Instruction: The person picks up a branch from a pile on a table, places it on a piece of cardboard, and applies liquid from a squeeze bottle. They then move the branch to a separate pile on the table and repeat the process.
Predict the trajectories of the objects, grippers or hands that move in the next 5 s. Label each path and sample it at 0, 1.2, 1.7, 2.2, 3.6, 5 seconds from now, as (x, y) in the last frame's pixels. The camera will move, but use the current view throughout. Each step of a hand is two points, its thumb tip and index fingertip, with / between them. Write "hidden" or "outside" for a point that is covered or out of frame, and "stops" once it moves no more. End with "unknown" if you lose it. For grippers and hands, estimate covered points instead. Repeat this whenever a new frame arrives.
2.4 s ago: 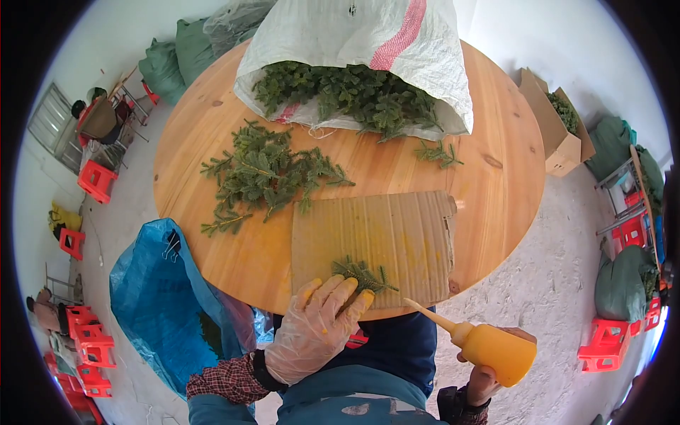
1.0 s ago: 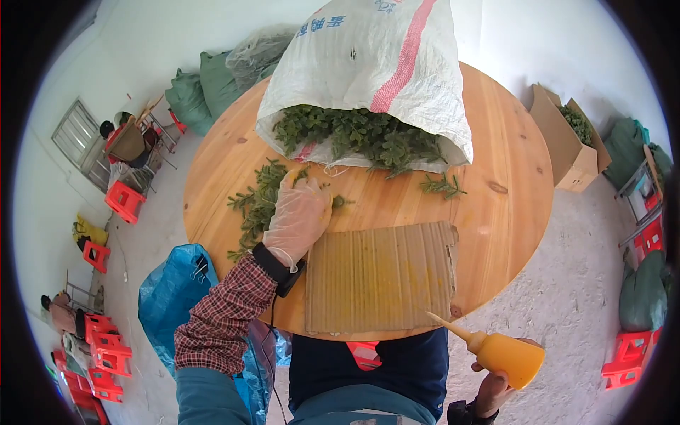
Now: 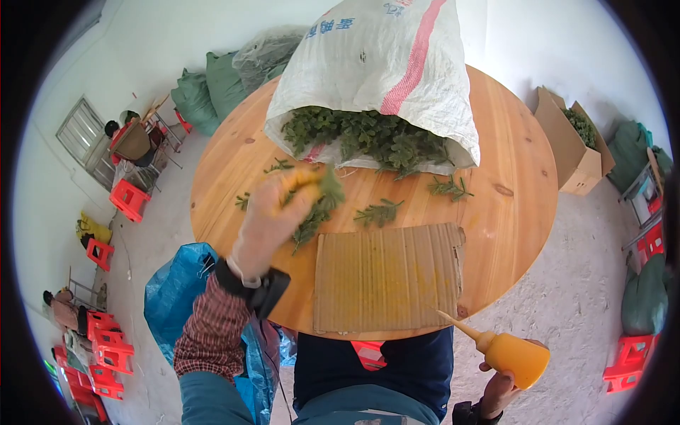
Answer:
yellow squeeze bottle: (511, 356) (482, 368) (462, 363) (461, 362) (491, 371) (505, 366)
green fir sprig: (329, 189) (380, 307) (376, 306) (375, 304) (379, 303) (380, 298)
left hand: (311, 191)/(316, 174) (355, 331)/(371, 317) (357, 328)/(367, 316) (355, 328)/(367, 316) (354, 330)/(366, 317) (354, 326)/(364, 310)
right hand: (512, 373)/(522, 340) (469, 391)/(496, 344) (435, 386)/(485, 342) (432, 383)/(485, 341) (466, 390)/(496, 350) (489, 389)/(513, 342)

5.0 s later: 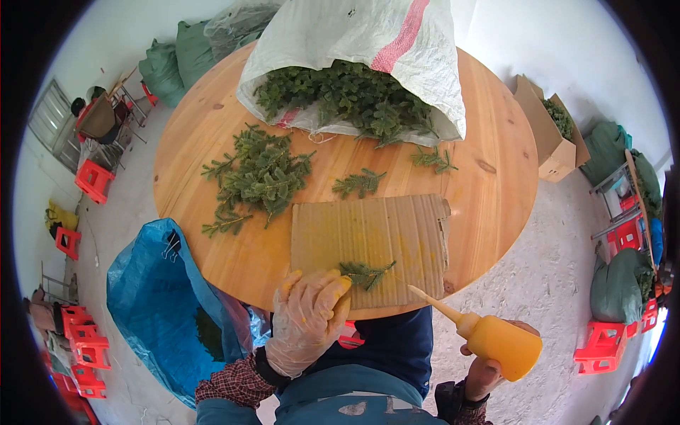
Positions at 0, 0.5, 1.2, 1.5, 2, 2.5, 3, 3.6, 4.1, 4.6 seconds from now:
yellow squeeze bottle: (500, 344) (494, 330) (494, 323) (495, 323) (512, 324) (509, 326) (512, 329) (513, 328) (520, 333) (524, 334)
green fir sprig: (364, 274) (382, 269) (382, 275) (383, 274) (331, 230) hidden hidden hidden hidden hidden
left hand: (336, 305)/(348, 288) (366, 283)/(374, 267) (360, 285)/(371, 273) (360, 286)/(371, 274) (307, 241)/(314, 224) (336, 185)/(335, 173) (340, 176)/(336, 175) (232, 157)/(231, 154) (384, 131)/(377, 123) (359, 142)/(369, 130)
right hand: (489, 368)/(504, 319) (484, 351)/(498, 310) (485, 337)/(500, 305) (487, 339)/(497, 306) (513, 339)/(512, 308) (513, 336)/(516, 309) (512, 338)/(523, 315) (512, 337)/(521, 312) (521, 343)/(527, 317) (529, 346)/(526, 318)

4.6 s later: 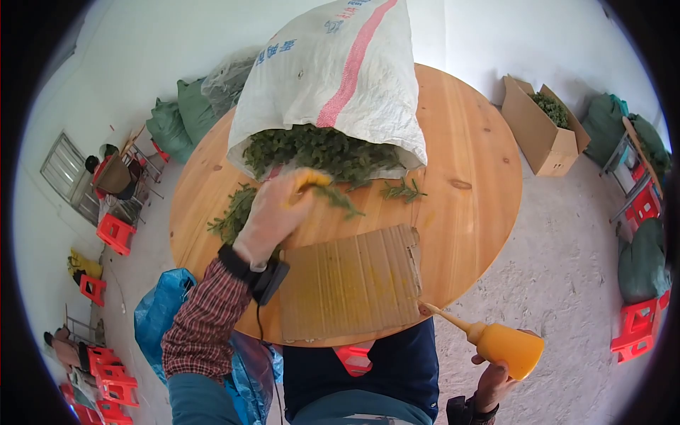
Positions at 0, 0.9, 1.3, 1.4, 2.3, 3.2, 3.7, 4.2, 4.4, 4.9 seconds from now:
yellow squeeze bottle: (506, 348) (427, 330) (411, 321) (411, 322) (414, 323) (455, 335) (497, 337) (526, 350) (526, 344) (525, 343)
green fir sprig: (338, 199) (327, 284) (326, 283) (326, 283) (326, 283) (330, 284) (336, 289) hidden hidden hidden
left hand: (311, 194)/(319, 181) (317, 321)/(323, 297) (316, 321)/(323, 297) (315, 321)/(322, 297) (315, 321)/(323, 298) (316, 322)/(323, 298) (314, 301)/(321, 279) (216, 227)/(213, 212) (214, 218)/(214, 208) (333, 168)/(334, 161)
right hand: (507, 362)/(513, 331) (407, 349)/(445, 309) (388, 339)/(436, 301) (388, 340)/(434, 302) (393, 340)/(437, 305) (439, 343)/(466, 318) (494, 349)/(506, 318) (526, 366)/(534, 334) (527, 358)/(533, 327) (527, 356)/(538, 331)

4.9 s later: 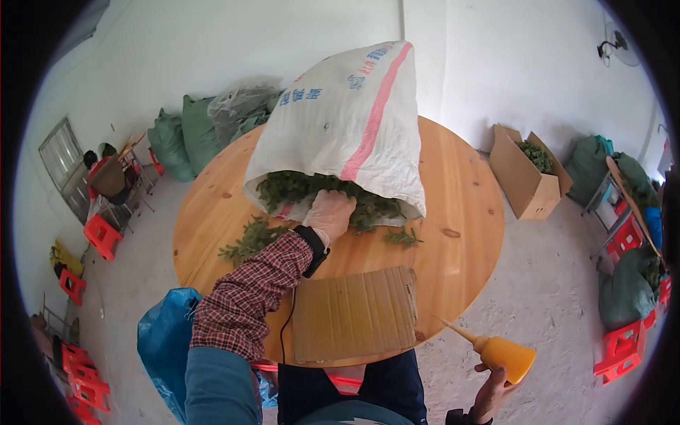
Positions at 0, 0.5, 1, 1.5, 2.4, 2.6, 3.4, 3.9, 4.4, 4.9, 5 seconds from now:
yellow squeeze bottle: (505, 358) (502, 355) (491, 352) (478, 343) (444, 349) (433, 355) (431, 354) (449, 359) (462, 358) (469, 349) (472, 348)
green fir sprig: hidden (349, 226) (337, 291) (358, 316) (345, 319) (347, 318) (347, 317) (350, 318) (349, 317) (352, 325) (326, 304)
left hand: (346, 213)/(346, 207) (346, 221)/(343, 219) (322, 278)/(309, 292) (333, 321)/(328, 306) (333, 348)/(345, 329) (334, 348)/(345, 330) (335, 349)/(346, 329) (335, 350)/(348, 330) (335, 349)/(346, 329) (333, 332)/(343, 317) (312, 312)/(320, 297)
right hand: (507, 366)/(515, 349) (503, 362)/(513, 345) (491, 359)/(495, 342) (478, 353)/(489, 329) (440, 363)/(452, 331) (421, 372)/(445, 341) (415, 365)/(448, 341) (431, 368)/(461, 347) (455, 367)/(468, 346) (467, 357)/(476, 335) (470, 355)/(479, 333)

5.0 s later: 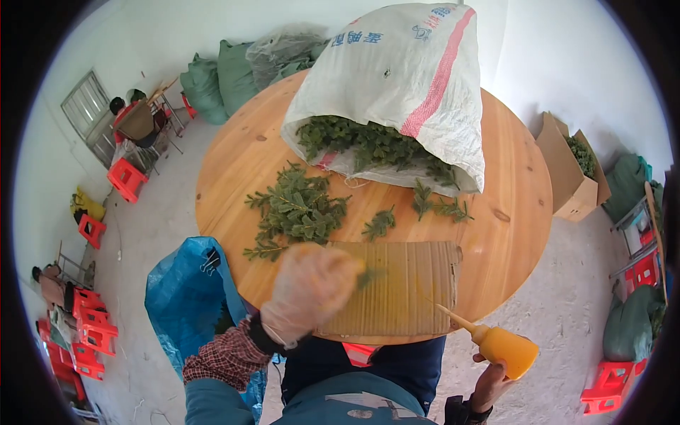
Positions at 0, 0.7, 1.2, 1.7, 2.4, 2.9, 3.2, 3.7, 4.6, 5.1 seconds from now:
yellow squeeze bottle: (506, 351) (505, 350) (512, 356) (479, 347) (458, 333) (458, 334) (461, 335) (482, 337) (479, 333) (512, 335)
green fir sprig: (379, 223) (379, 223) (385, 261) (381, 290) stops
left hand: (349, 284)/(361, 268) (359, 237)/(359, 228) (357, 256)/(371, 242) (356, 320)/(372, 299) (357, 321)/(372, 298) (357, 321)/(369, 298) (356, 321)/(371, 300) (355, 320)/(371, 300) (356, 320)/(369, 300) (355, 314)/(366, 291)
right hand: (505, 360)/(514, 334) (508, 358)/(517, 334) (512, 364)/(521, 341) (472, 361)/(490, 332) (442, 348)/(477, 316) (439, 348)/(476, 317) (444, 348)/(480, 317) (465, 346)/(502, 322) (460, 339)/(495, 318) (503, 342)/(524, 323)

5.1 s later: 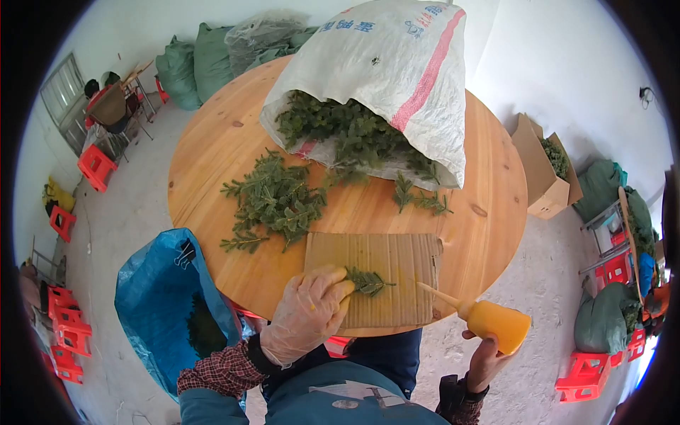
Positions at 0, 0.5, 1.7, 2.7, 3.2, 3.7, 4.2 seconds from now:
bunch of fir sprigs: (275, 199) (275, 199) (196, 207) hidden hidden hidden hidden
green fir sprig: hidden hidden (311, 197) (311, 197) (311, 197) (312, 194) (214, 230)
left hand: (341, 308)/(352, 284) (310, 259)/(306, 211) (197, 216)/(193, 192) (232, 297)/(224, 278) (251, 198)/(247, 179) (304, 198)/(301, 184) (224, 247)/(227, 230)
right hand: (490, 331)/(507, 313) (494, 329)/(509, 313) (496, 325)/(516, 307) (495, 325)/(504, 306) (497, 329)/(518, 311) (504, 331)/(521, 316) (505, 332)/(513, 314)

